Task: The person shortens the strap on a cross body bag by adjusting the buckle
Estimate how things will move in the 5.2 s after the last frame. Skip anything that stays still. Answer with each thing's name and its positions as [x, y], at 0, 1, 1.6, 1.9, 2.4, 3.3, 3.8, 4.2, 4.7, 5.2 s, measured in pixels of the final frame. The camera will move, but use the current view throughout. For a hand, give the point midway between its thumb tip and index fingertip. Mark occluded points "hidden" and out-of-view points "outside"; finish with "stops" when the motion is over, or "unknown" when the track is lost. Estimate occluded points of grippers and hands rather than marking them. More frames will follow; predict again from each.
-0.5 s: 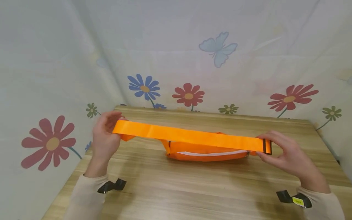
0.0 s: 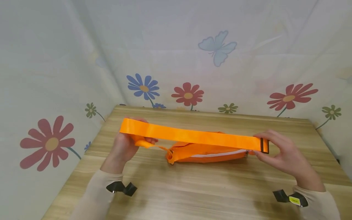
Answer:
orange cross body bag: [205, 150] [207, 153] [213, 154] [195, 148] [203, 153] [201, 149] [201, 149] [202, 147] [206, 138] [204, 140]
right hand: [247, 145] [250, 145] [224, 149] [221, 152] [239, 150] [264, 149] [265, 148] [265, 147] [261, 143] [259, 154]

